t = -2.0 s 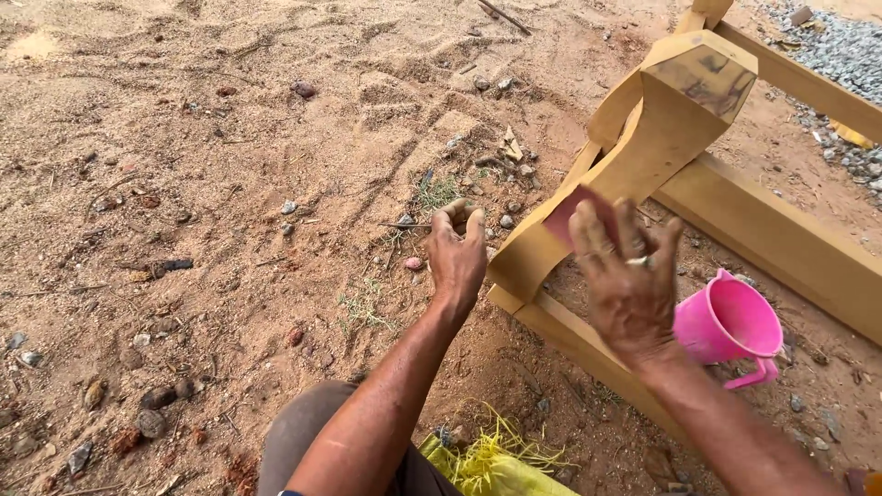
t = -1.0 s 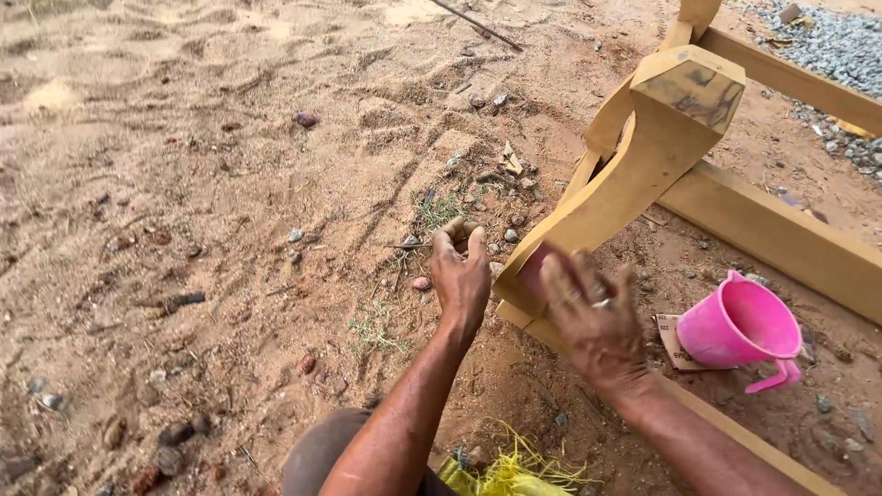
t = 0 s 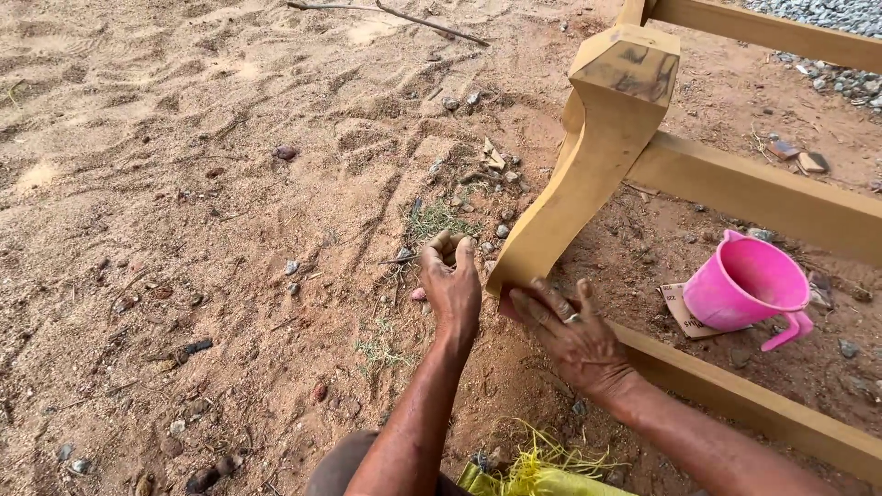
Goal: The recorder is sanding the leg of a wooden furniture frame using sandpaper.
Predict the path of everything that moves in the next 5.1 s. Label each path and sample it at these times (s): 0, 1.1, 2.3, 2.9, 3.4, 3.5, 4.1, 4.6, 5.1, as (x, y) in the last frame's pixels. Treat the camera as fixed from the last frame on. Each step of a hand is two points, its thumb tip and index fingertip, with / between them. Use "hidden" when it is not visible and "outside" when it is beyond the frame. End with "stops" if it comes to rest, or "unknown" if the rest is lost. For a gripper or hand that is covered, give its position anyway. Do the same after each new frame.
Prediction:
reddish-brown sandpaper piece: (513, 303) (537, 262) (531, 299) (522, 339) (588, 370) (587, 384) (489, 300) (548, 277) (522, 305)
left hand: (463, 242)/(450, 236) (456, 236)/(441, 230) (471, 236)/(459, 227) (457, 263)/(445, 255) (543, 322)/(539, 316) (586, 367)/(580, 352) (503, 324)/(478, 305) (583, 317)/(531, 279) (531, 332)/(501, 293)
right hand: (575, 325)/(513, 304) (573, 279)/(537, 255) (565, 329)/(533, 296) (563, 358)/(520, 326) (613, 374)/(602, 359) (605, 384)/(594, 372) (625, 380)/(602, 376) (678, 372)/(645, 367) (694, 358)/(665, 354)

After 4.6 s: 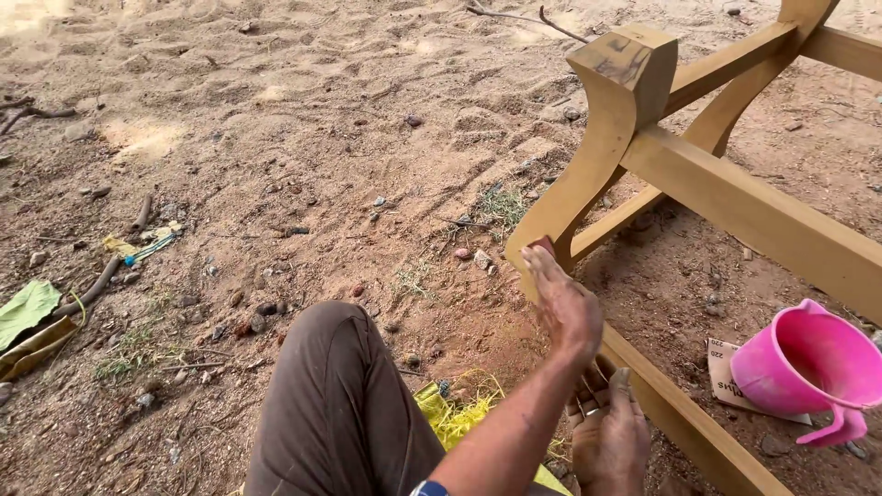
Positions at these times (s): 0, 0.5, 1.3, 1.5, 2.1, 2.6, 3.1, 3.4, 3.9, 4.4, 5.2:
reddish-brown sandpaper piece: (543, 251) (514, 267) (526, 255) (530, 253) (526, 242) (545, 259) (529, 238) (521, 226) (554, 242) (555, 240) (537, 218)
left hand: (562, 296)/(529, 248) (511, 290)/(501, 252) (540, 283)/(517, 239) (534, 266)/(519, 233) (533, 245)/(514, 219) (561, 294)/(535, 244) (539, 260)/(512, 221) (532, 244)/(508, 205) (566, 278)/(550, 224) (543, 273)/(542, 216) (529, 248)/(537, 207)
right hand: (623, 370)/(602, 361) (644, 363)/(622, 353) (648, 363)/(610, 349) (656, 363)/(611, 348) (665, 372)/(619, 355) (666, 370)/(621, 352) (666, 371)/(621, 354) (665, 370)/(620, 354) (664, 367)/(620, 350) (669, 371)/(622, 353) (659, 367)/(615, 349)

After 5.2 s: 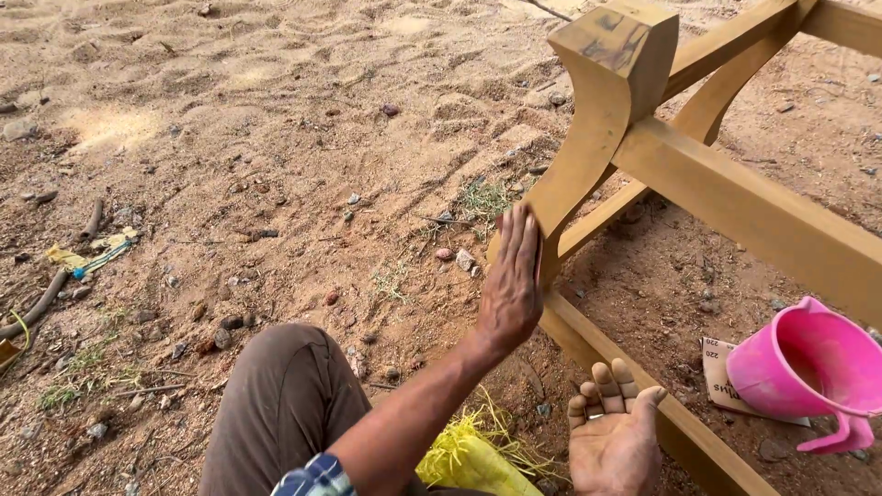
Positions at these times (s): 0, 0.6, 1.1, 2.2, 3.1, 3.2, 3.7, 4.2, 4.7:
reddish-brown sandpaper piece: (526, 227) (501, 252) (515, 213) (523, 219) (568, 203) (580, 194) (548, 363) (529, 335) (568, 231)
left hand: (518, 260)/(526, 215) (496, 287)/(520, 260) (501, 258)/(533, 230) (515, 264)/(542, 236) (559, 256)/(592, 227) (563, 251)/(594, 220) (532, 348)/(533, 342) (525, 315)/(531, 313) (496, 246)/(495, 242)
right hand: (664, 390)/(614, 367) (658, 382)/(609, 363) (646, 390)/(600, 371) (645, 386)/(594, 369) (632, 375)/(584, 361) (629, 377)/(582, 364) (573, 375)/(584, 370) (519, 339)/(531, 314) (551, 247)/(550, 208)

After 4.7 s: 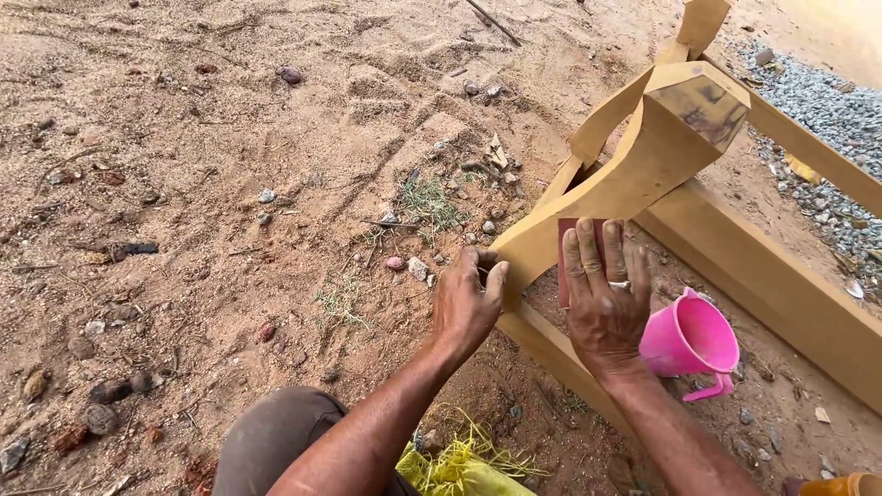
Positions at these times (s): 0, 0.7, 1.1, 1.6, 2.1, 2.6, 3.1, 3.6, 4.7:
reddish-brown sandpaper piece: (584, 256) (551, 243) (559, 242) (553, 249) (507, 278) (484, 279) (482, 282) (549, 231) hidden
left hand: (500, 267)/(490, 259) (447, 235)/(440, 233) (448, 236)/(438, 231) (461, 239)/(454, 236) (464, 248)/(457, 242) (458, 246)/(449, 241) (448, 240)/(442, 239) (449, 235)/(439, 231) (460, 242)/(451, 238)
right hand: (562, 269)/(568, 234) (564, 265)/(519, 244) (564, 259)/(516, 236) (556, 262)/(536, 229) (528, 291)/(495, 262) (516, 300)/(478, 276) (518, 296)/(489, 264) (538, 260)/(514, 227) (509, 307)/(476, 284)

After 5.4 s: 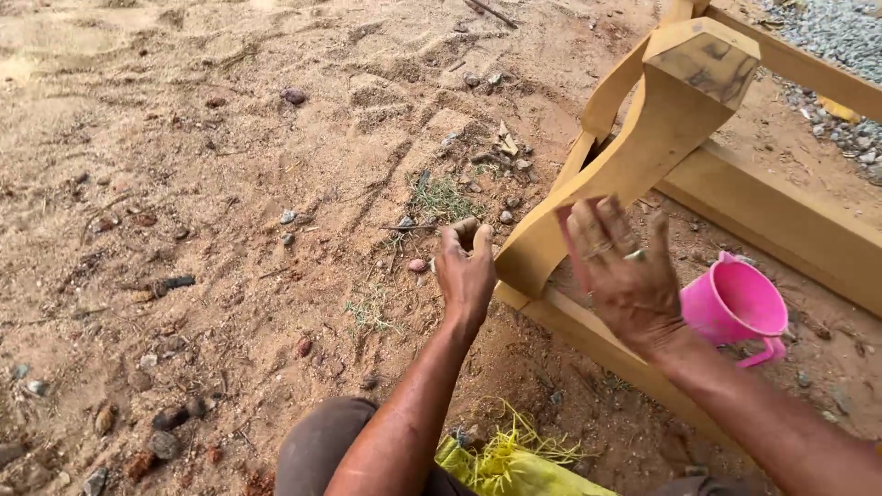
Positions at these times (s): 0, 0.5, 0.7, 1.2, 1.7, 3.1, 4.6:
reddish-brown sandpaper piece: (579, 237) (543, 264) (591, 225) (630, 193) (581, 237) (559, 260) (577, 243)
left hand: (489, 230)/(481, 224) (488, 230)/(480, 227) (488, 228)/(480, 225) (483, 223)/(471, 218) (482, 223)/(470, 218) (484, 231)/(470, 225) (483, 208)/(469, 202)
right hand: (598, 250)/(587, 211) (570, 276)/(547, 244) (597, 260)/(563, 228) (626, 225)/(591, 195) (598, 250)/(577, 215) (570, 275)/(539, 252) (583, 263)/(565, 229)

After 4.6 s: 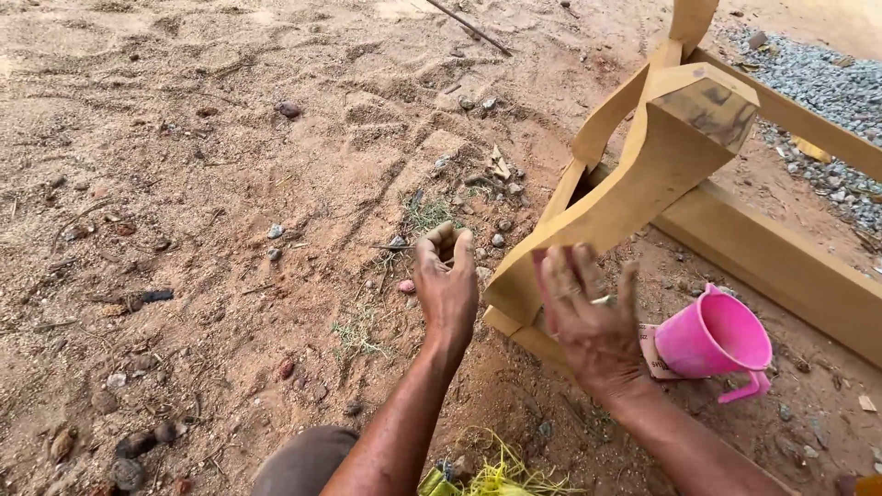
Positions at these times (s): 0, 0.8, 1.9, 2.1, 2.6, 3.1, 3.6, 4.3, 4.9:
reddish-brown sandpaper piece: (554, 273) (550, 263) (501, 283) (548, 270) (530, 304) (560, 339) (480, 299) (543, 305) (610, 237)
left hand: (461, 236)/(448, 229) (443, 234)/(431, 229) (454, 247)/(436, 243) (441, 234)/(425, 227) (451, 238)/(434, 230) (538, 324)/(537, 340) (480, 303)/(476, 270) (539, 316)/(542, 281) (605, 254)/(629, 220)
right hand: (560, 293)/(543, 260) (548, 282)/(538, 244) (527, 302)/(488, 281) (549, 287)/(527, 251) (529, 298)/(522, 265) (573, 353)/(567, 333) (573, 419)/(558, 408) (625, 386)/(591, 380) (665, 381)/(615, 373)

